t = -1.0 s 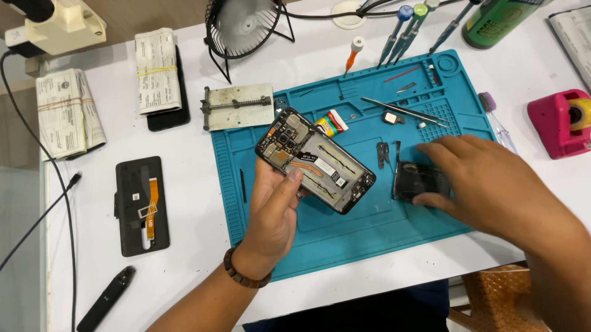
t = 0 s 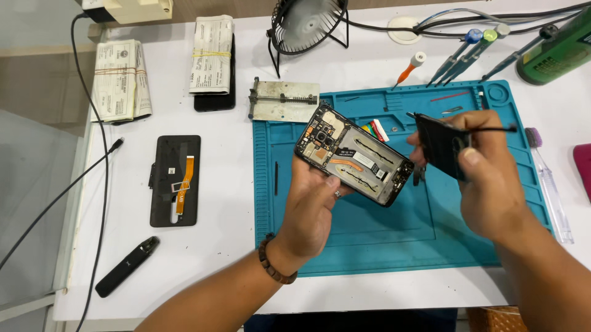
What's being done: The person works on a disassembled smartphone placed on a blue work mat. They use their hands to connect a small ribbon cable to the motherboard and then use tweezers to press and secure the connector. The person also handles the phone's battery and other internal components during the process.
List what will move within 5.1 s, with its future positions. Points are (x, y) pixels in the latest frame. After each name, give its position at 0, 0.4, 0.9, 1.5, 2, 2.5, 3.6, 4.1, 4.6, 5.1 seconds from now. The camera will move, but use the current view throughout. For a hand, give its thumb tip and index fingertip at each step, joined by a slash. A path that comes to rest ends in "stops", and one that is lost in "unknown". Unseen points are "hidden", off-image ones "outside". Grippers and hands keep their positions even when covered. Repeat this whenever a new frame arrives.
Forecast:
opened smartphone with exposed motherboard: (354, 154) (358, 153) (356, 158) (357, 163) (368, 166) (368, 168) (371, 155) (384, 157) (375, 170) (362, 183)
black phone battery: (443, 147) (385, 164) (378, 169) (371, 174) (378, 183) (377, 185) (375, 173) (385, 176) (376, 189) (364, 201)
left hand: (334, 175)/(328, 130) (357, 200)/(337, 140) (357, 197)/(341, 148) (345, 179)/(331, 140) (357, 175)/(355, 147) (355, 176)/(360, 150) (358, 176)/(363, 180) (372, 189)/(376, 165) (336, 172)/(357, 156) (356, 179)/(357, 152)
right hand: (463, 151)/(453, 135) (364, 189)/(389, 143) (360, 194)/(380, 150) (394, 167)/(399, 126) (396, 174)/(389, 167) (397, 177)/(387, 176) (397, 182)/(385, 183) (404, 167)/(392, 164) (397, 181)/(381, 174) (383, 195)/(370, 185)

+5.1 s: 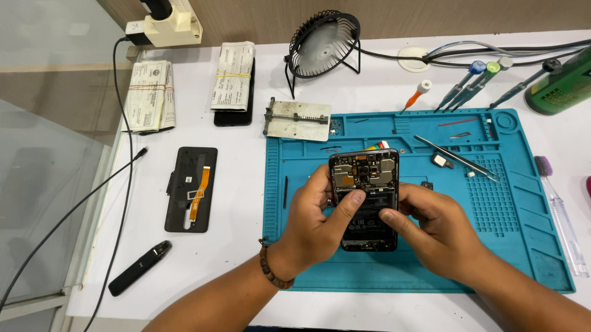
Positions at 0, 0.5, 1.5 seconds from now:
left hand: (359, 194)/(362, 170) (361, 193)/(363, 171) (357, 191)/(361, 200)

